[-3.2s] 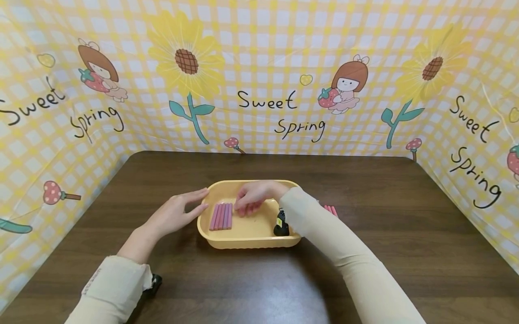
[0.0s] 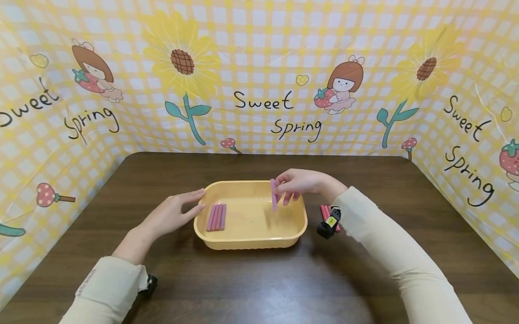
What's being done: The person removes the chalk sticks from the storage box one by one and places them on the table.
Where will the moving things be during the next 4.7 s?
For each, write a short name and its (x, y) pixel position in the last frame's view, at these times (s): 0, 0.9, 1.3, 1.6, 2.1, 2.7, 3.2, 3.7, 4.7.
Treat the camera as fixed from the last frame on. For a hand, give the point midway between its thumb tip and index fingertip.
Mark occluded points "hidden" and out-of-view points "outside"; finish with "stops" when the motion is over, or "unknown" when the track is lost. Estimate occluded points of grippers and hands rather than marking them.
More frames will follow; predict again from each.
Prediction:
light purple chalk stick: (274, 194) (307, 196) (322, 199) (332, 202) (341, 209) (341, 215) (339, 216) stops
right hand: (265, 193) (297, 195) (312, 197) (323, 199) (330, 206) (330, 212) (328, 214) (330, 210) (291, 192)

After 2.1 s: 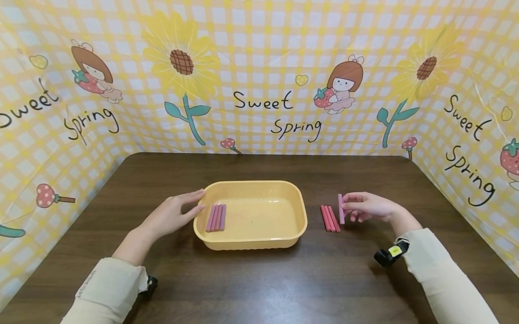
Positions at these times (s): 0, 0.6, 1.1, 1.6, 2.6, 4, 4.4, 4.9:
right hand: (330, 206) (330, 212) (328, 214) (330, 210) (291, 193) (238, 194) (230, 199) (224, 208)

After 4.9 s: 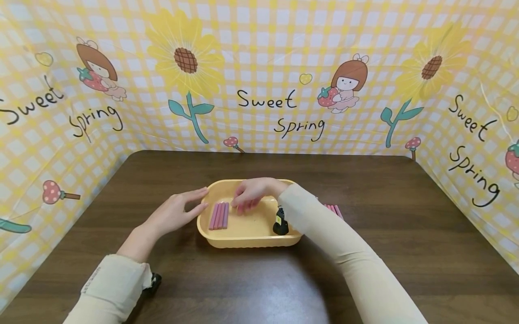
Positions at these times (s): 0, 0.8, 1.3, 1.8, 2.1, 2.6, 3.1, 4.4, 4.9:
purple chalk stick: (225, 215) (226, 216) (228, 215) (229, 207) (233, 202) (241, 195) (255, 193) (306, 195) (321, 198)
right hand: (227, 206) (221, 213) (222, 213) (222, 204) (224, 198) (233, 192) (248, 191) (296, 192) (311, 194)

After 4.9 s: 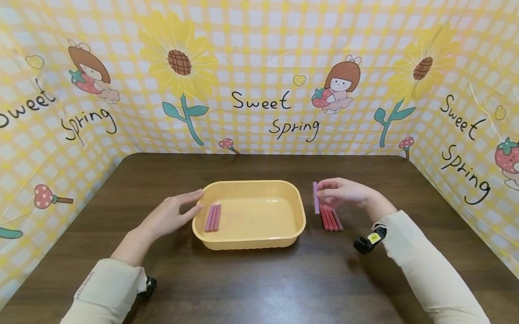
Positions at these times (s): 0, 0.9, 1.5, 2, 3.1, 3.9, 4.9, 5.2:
purple chalk stick: (316, 198) (339, 205) (343, 211) (342, 216) stops
right hand: (306, 195) (329, 202) (333, 207) (331, 211) (317, 195) (270, 187) (228, 201) (222, 207)

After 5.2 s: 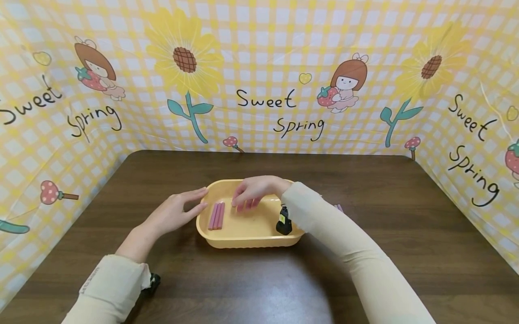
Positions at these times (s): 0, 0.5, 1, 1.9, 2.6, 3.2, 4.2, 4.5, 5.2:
mauve pink chalk stick: (221, 215) (221, 215) (221, 216) (222, 216) (228, 209) (242, 200) (269, 195) (282, 195) (305, 196)
right hand: (226, 205) (220, 210) (216, 212) (215, 213) (221, 205) (233, 196) (260, 192) (273, 192) (294, 192)

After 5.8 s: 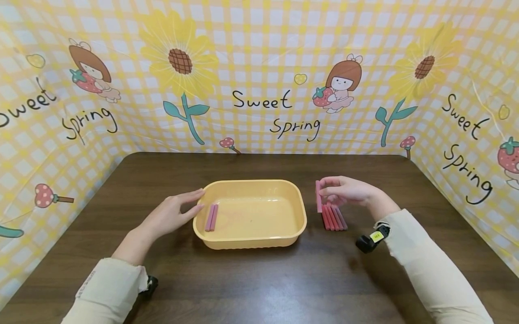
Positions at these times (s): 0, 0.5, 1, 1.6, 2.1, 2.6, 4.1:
mauve pink chalk stick: (319, 196) (331, 199) (343, 202) (346, 212) (345, 216) (346, 217) hidden
right hand: (308, 192) (320, 196) (333, 198) (335, 207) (335, 210) (330, 201) (245, 190)

